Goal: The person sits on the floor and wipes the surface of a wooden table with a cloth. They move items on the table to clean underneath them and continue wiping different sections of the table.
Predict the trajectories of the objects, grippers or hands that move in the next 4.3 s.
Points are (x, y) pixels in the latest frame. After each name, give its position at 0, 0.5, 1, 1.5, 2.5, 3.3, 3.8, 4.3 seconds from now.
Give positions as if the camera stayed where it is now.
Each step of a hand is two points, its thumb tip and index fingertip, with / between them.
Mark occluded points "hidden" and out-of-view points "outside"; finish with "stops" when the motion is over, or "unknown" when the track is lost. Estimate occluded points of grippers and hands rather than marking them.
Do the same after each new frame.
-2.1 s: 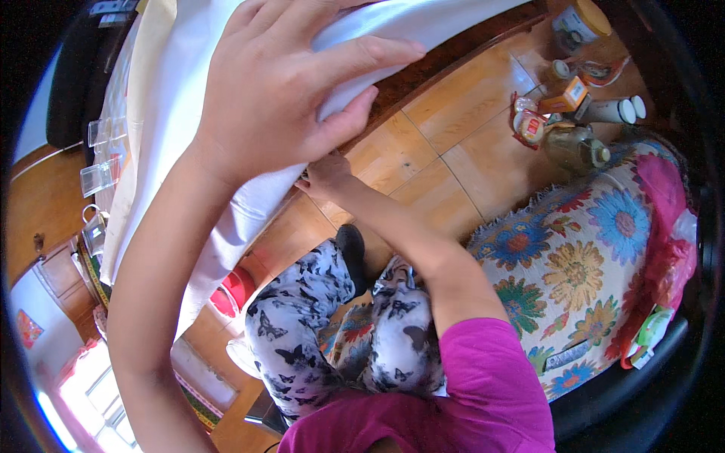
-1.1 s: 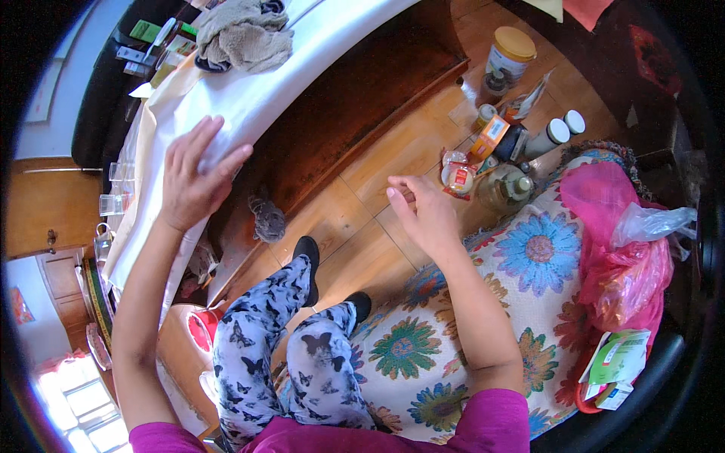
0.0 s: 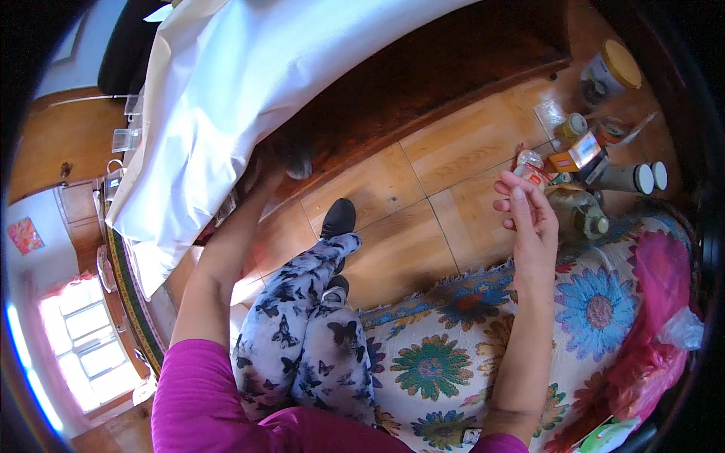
dark gray cleaning rag: (294, 162) (349, 101) (264, 168) (292, 125) (290, 154) stops
small white box: hidden hidden hidden hidden hidden hidden (271, 147) (344, 178)
left hand: (279, 148)/(272, 135) (371, 99)/(363, 73) (262, 160)/(257, 149) (319, 109)/(313, 87) (247, 150)/(236, 132) (242, 145)/(228, 127) (266, 165)/(249, 136) (334, 210)/(325, 153)
right hand: (512, 185)/(498, 173) (499, 186)/(489, 174) (499, 188)/(488, 179) (489, 189)/(477, 180) (501, 193)/(491, 186) (495, 192)/(485, 184) (481, 188)/(470, 176) (420, 215)/(435, 172)

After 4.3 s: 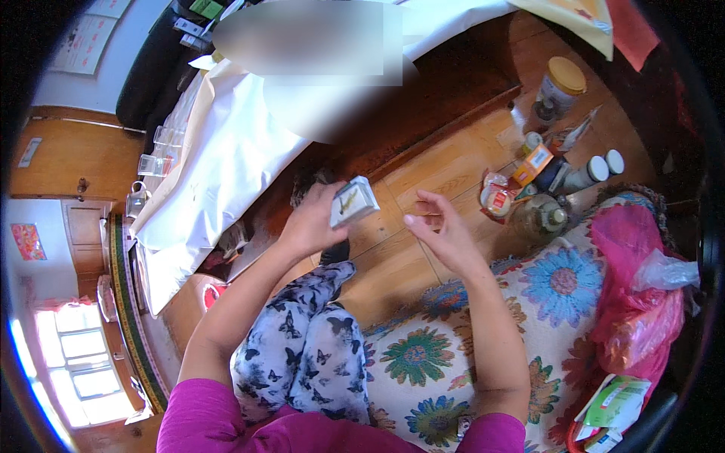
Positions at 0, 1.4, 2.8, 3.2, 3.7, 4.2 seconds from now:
small white box: (353, 202) (174, 135) hidden hidden hidden hidden
left hand: (345, 226)/(340, 183) (185, 157)/(168, 132) unknown
right hand: (405, 219)/(419, 194) (449, 196)/(441, 186) (450, 206)/(453, 194) (449, 208)/(452, 195) (446, 213)/(451, 198) (444, 213)/(450, 196)

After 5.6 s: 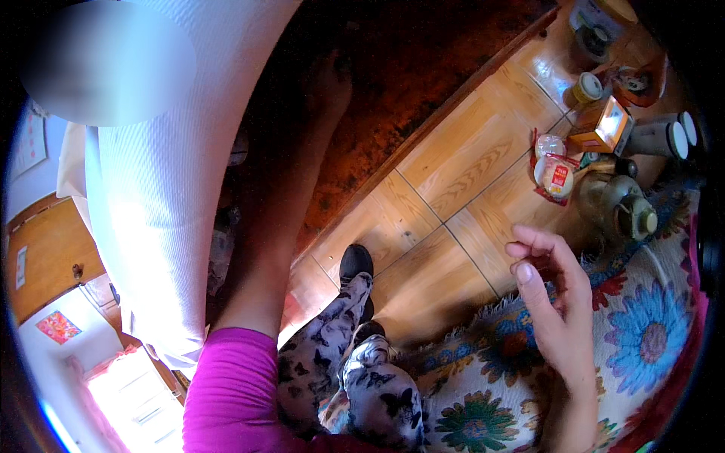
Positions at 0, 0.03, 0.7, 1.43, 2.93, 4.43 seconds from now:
dark gray cleaning rag: (338, 66) (344, 64) (316, 104) (291, 143) (487, 4) (395, 126)
left hand: (345, 69)/(334, 53) (348, 73)/(337, 54) (311, 104)/(300, 85) (327, 125)/(311, 106) (514, 14)/outside (401, 118)/(397, 115)
right hand: (521, 269)/(521, 232) (521, 270)/(521, 234) (520, 270)/(519, 239) (495, 271)/(492, 241) (494, 280)/(492, 242) (526, 260)/(516, 229)

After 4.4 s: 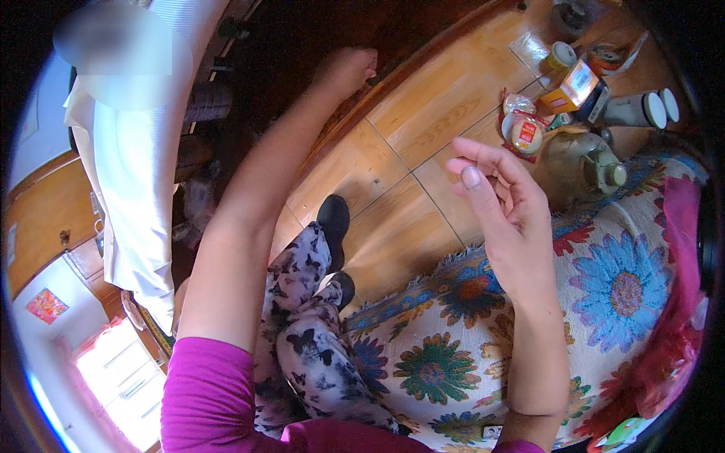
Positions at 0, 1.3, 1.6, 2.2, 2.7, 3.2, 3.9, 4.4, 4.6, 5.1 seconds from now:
dark gray cleaning rag: (360, 75) (348, 79) (281, 148) (349, 47) (287, 151) (306, 128) (260, 197) (352, 77) (358, 61) (272, 156)
left hand: (370, 71)/(367, 69) (360, 83)/(359, 76) (297, 122)/(281, 100) (343, 58)/(349, 33) (295, 179)/(298, 160) (312, 132)/(315, 115) (266, 197)/(265, 187) (347, 79)/(347, 62) (358, 70)/(363, 55) (274, 161)/(266, 143)
right hand: (464, 170)/(457, 146) (457, 175)/(454, 146) (458, 172)/(453, 143) (465, 172)/(458, 148) (465, 173)/(459, 146) (437, 171)/(432, 146) (456, 172)/(451, 149) (439, 171)/(434, 148) (456, 168)/(452, 148) (457, 161)/(451, 143)

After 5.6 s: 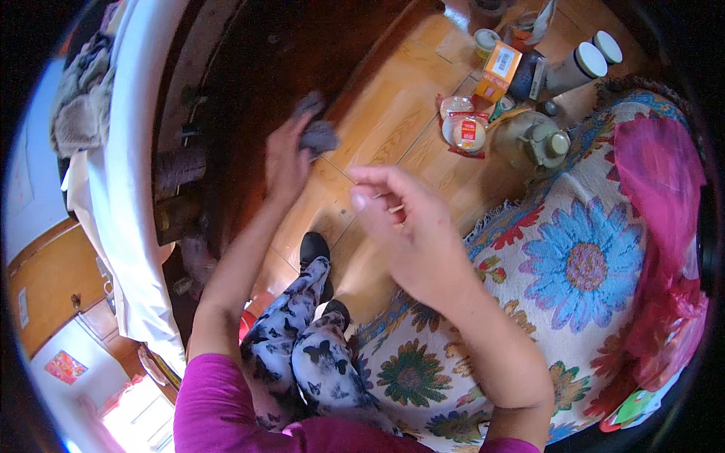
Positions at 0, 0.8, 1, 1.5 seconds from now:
dark gray cleaning rag: (316, 127) (391, 105) (361, 151) (282, 269)
left hand: (299, 152)/(302, 116) (373, 113)/(396, 106) (352, 165)/(371, 160) (292, 275)/(293, 270)
right hand: (358, 203)/(358, 181) (415, 159)/(403, 146) (421, 155)/(403, 140) (499, 130)/(480, 99)

